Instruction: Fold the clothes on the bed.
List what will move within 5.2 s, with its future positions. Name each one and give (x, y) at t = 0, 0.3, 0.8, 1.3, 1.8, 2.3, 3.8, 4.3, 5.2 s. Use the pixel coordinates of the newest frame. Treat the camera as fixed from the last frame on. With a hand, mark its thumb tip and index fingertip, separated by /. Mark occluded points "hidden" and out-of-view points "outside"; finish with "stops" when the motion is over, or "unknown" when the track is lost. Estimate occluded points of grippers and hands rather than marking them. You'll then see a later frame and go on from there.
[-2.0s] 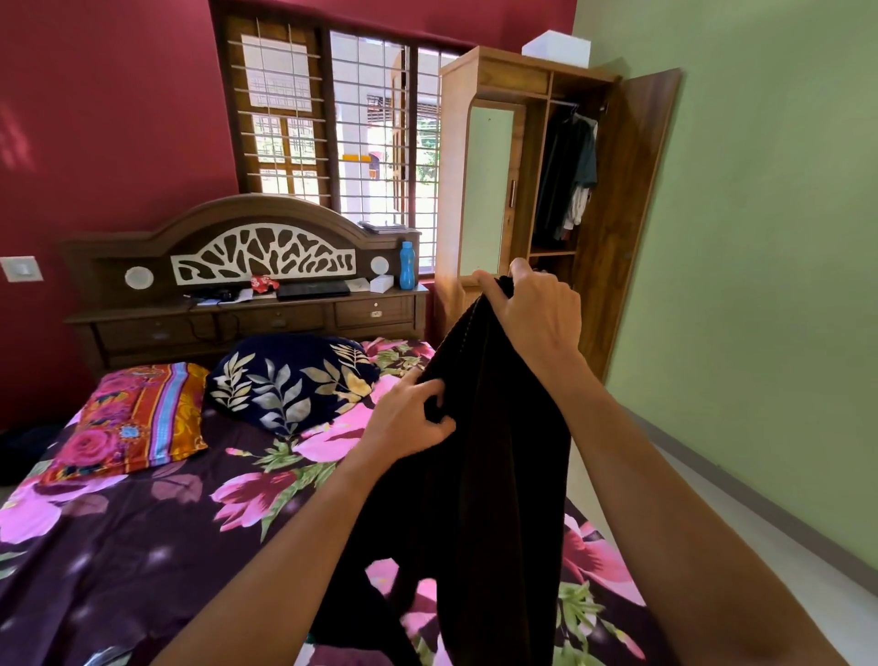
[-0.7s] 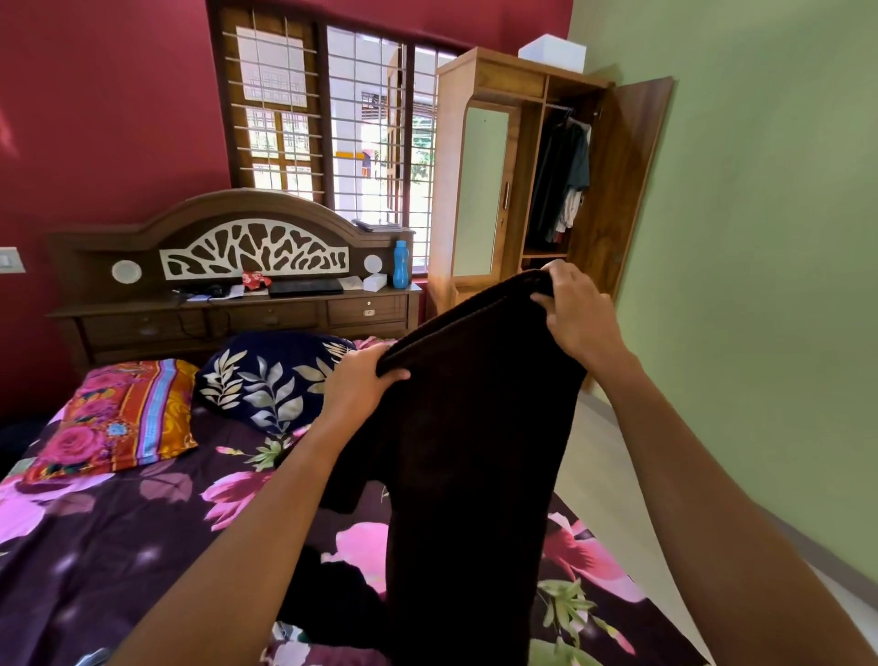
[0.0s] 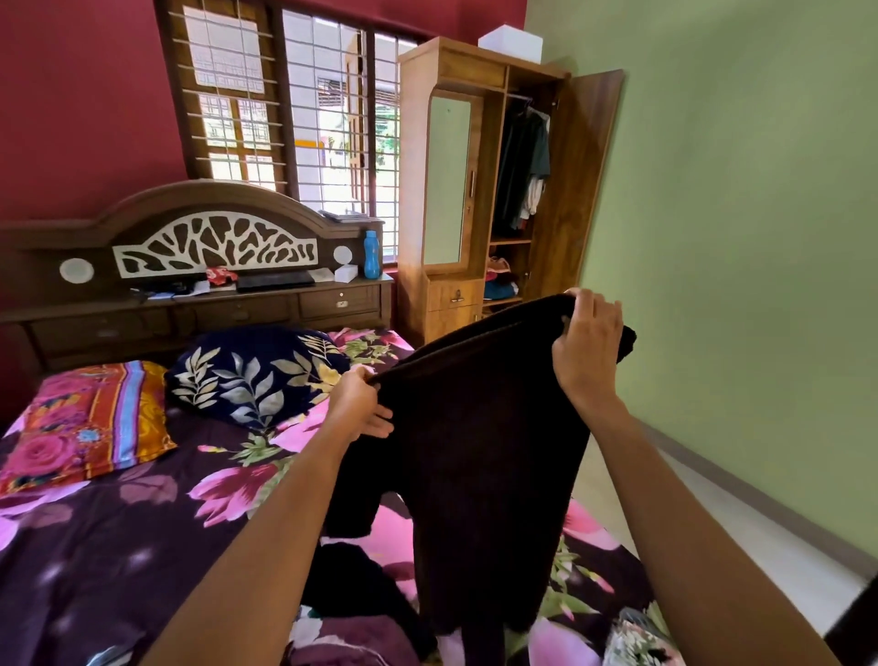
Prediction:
dark brown corduroy garment: (480, 453) (483, 458) (498, 395) (475, 398) (456, 554) (456, 557) (470, 561) (473, 560) (483, 564)
left hand: (366, 386)/(372, 383) (397, 385)/(395, 378) (430, 329)/(429, 325) (406, 403)/(407, 392) (376, 626)/(374, 612) (392, 574)/(374, 567) (476, 623)/(480, 608) (486, 638)/(487, 634) outside
right hand: (579, 324)/(574, 294) (588, 312)/(593, 287) (566, 281)/(563, 263) (538, 412)/(532, 391) outside outside outside outside outside/(502, 665)

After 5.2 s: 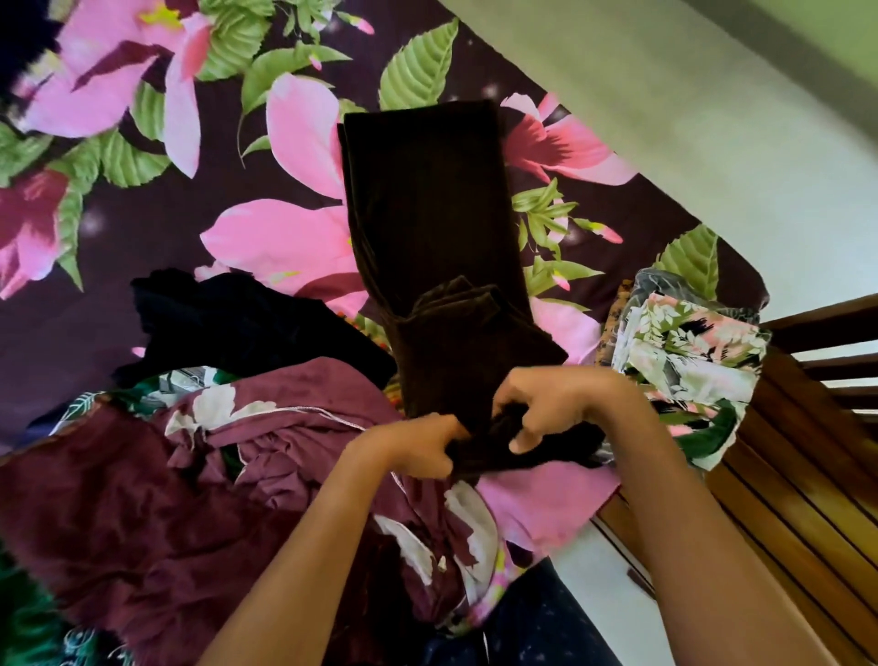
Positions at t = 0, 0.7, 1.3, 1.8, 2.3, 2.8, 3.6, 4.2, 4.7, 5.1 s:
dark brown corduroy garment: (446, 282) (437, 248) (440, 252) (440, 266) (453, 287) (444, 283) (443, 280) (455, 294) (455, 310) (443, 312)
left hand: (443, 453)/(466, 451) (443, 316)/(433, 291) (456, 425)/(442, 340) (436, 400)/(445, 349) (418, 298)/(416, 249) (440, 316)/(417, 279) (419, 364)/(442, 309) (428, 253)/(421, 215) (446, 264)/(424, 235) (479, 309)/(423, 353)
right hand: (512, 436)/(495, 422) (461, 315)/(458, 282) (488, 413)/(474, 342) (516, 375)/(474, 353) (494, 277)/(479, 252) (461, 309)/(473, 273) (506, 355)/(466, 308) (476, 243)/(469, 218) (450, 258)/(460, 234) (445, 272)/(433, 227)

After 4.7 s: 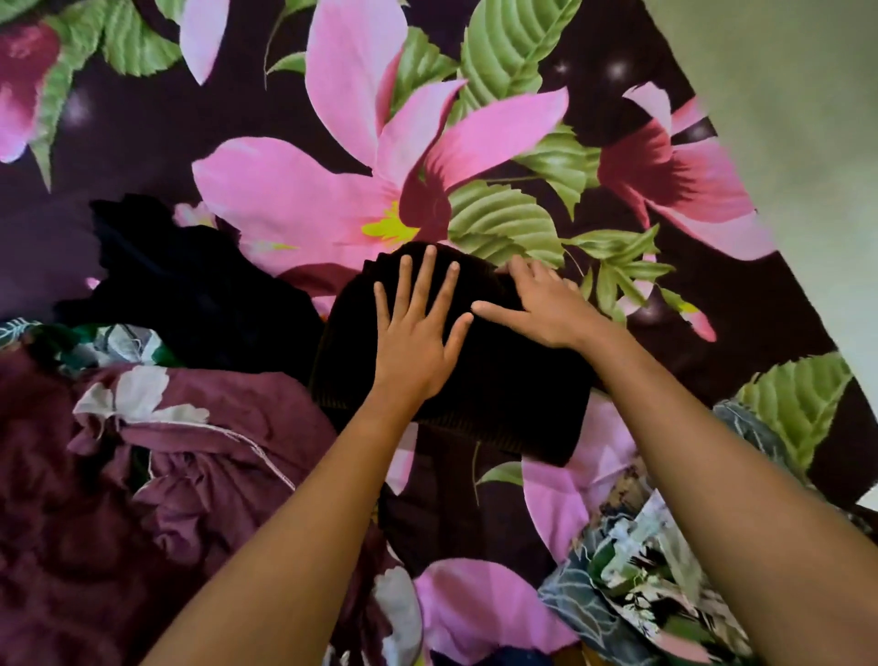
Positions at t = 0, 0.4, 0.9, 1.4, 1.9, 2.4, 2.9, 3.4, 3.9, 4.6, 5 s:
dark brown corduroy garment: (466, 354) (453, 359) (451, 375) (676, 284) (662, 299) (631, 330) stops
maroon garment with gold trim: (75, 536) (75, 536) (75, 536) (75, 536) (75, 536) (75, 536) (75, 536) (75, 536) (82, 615) outside outside
left hand: (465, 313)/(450, 262) (485, 393)/(400, 413) (470, 408)/(378, 360) (632, 359)/(599, 255) (583, 358)/(574, 294) (384, 558)/(378, 499) outside outside outside outside unknown
right hand: (474, 304)/(502, 266) (456, 329)/(468, 249) (470, 385)/(494, 304) (653, 335)/(706, 323) (647, 353)/(708, 345) (464, 565)/(470, 477) outside outside/(84, 613) (129, 626)/(159, 564) outside unknown

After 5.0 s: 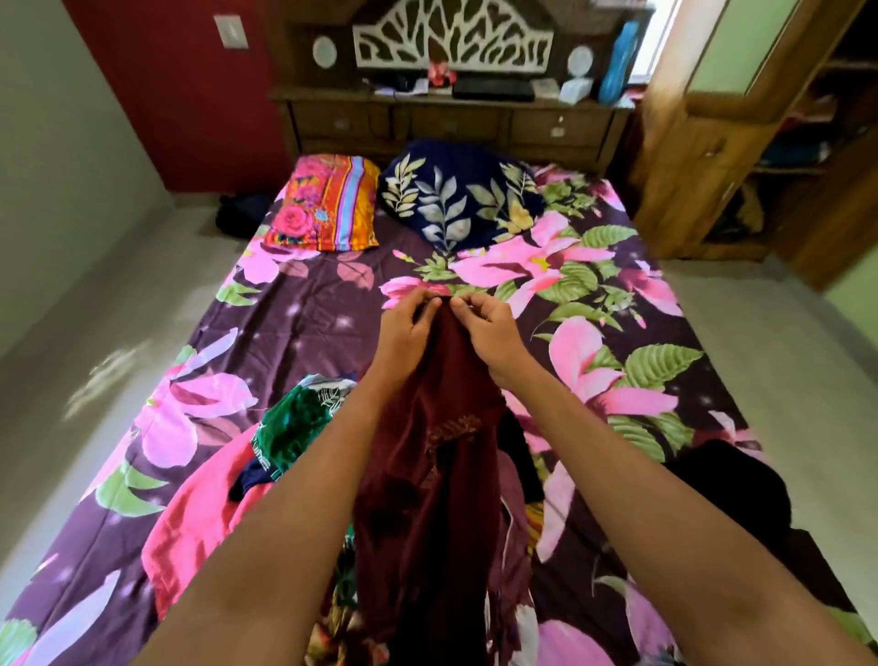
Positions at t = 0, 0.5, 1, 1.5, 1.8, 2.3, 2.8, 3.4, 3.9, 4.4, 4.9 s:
maroon garment with gold trim: (439, 467) (515, 342) (556, 299) (587, 290) (627, 293) (625, 310) (567, 311) (587, 304) (591, 284) (563, 394) (609, 353)
left hand: (436, 303)/(441, 304) (590, 232)/(570, 137) (606, 86)/(625, 80) (616, 75)/(619, 72) (611, 79)/(598, 83) (578, 129)/(562, 145) (645, 29)/(673, 38) (617, 6)/(651, 37) (517, 79)/(604, 77) (495, 213)/(504, 222) (541, 172)/(551, 175)
right hand: (449, 303)/(441, 316) (604, 110)/(601, 115) (702, 63)/(678, 83) (729, 150)/(724, 115) (777, 76)/(744, 96) (805, 54)/(784, 84) (694, 225)/(684, 243) (709, 302)/(710, 302) (755, 285)/(695, 293) (791, 257)/(707, 279) (862, 218)/(825, 208)

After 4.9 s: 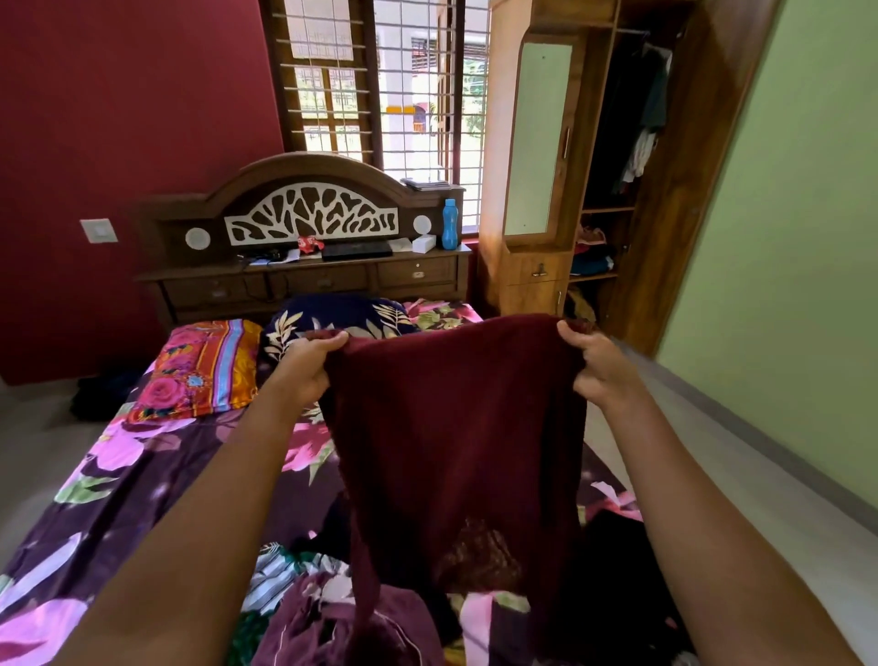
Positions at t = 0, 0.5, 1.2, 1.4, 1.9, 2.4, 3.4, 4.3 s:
maroon garment with gold trim: (460, 460) (449, 424) (443, 466) (444, 462) (446, 451) (449, 486) (455, 430) (440, 427)
left hand: (343, 330)/(353, 331) (351, 328)/(357, 332) (346, 382)/(327, 372) (351, 377)/(340, 383) (455, 320)/(445, 332) (437, 378)/(447, 360) (383, 319)/(391, 310) (388, 299)/(405, 299)
right hand: (553, 328)/(536, 324) (583, 337)/(572, 337) (569, 358)/(579, 358) (553, 352)/(559, 366) (479, 341)/(484, 337) (460, 355)/(460, 332) (509, 347)/(515, 350) (560, 325)/(547, 316)

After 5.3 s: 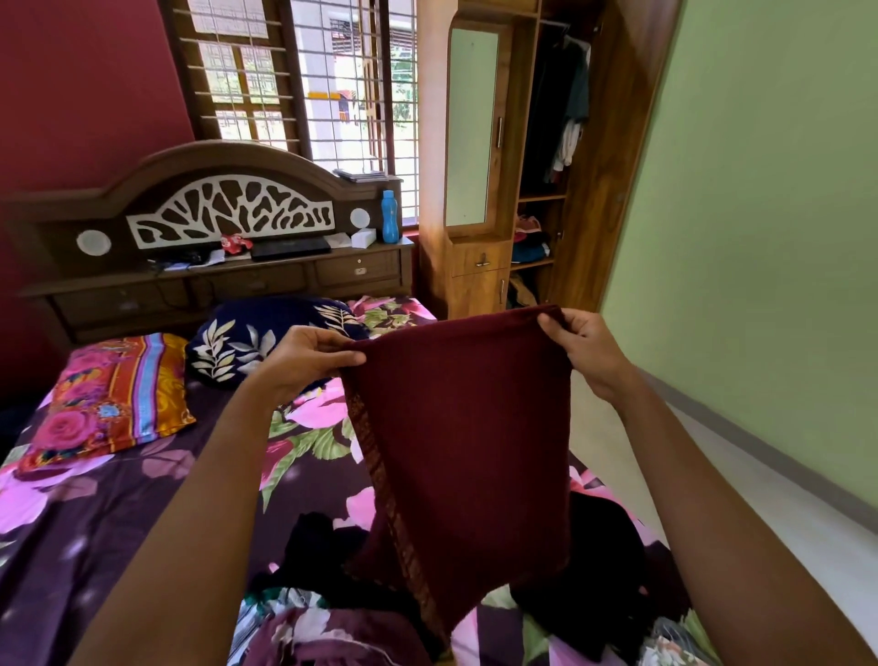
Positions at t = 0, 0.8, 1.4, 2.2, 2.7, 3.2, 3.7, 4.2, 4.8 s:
maroon garment with gold trim: (466, 453) (464, 419) (467, 429) (461, 520) (452, 568) (442, 629) (442, 629) (449, 604) (451, 629)
left hand: (361, 361)/(363, 350) (402, 302)/(399, 295) (395, 451)/(406, 438) (380, 588)/(390, 576) (340, 655)/(357, 645) outside (387, 552)/(381, 547) (409, 513)/(402, 522) (443, 576)/(478, 559)
right hand: (538, 319)/(525, 319) (533, 290)/(528, 289) (535, 449)/(525, 441) (514, 601)/(510, 594) outside outside (433, 557)/(436, 553) (435, 562)/(438, 554) (509, 590)/(495, 577)

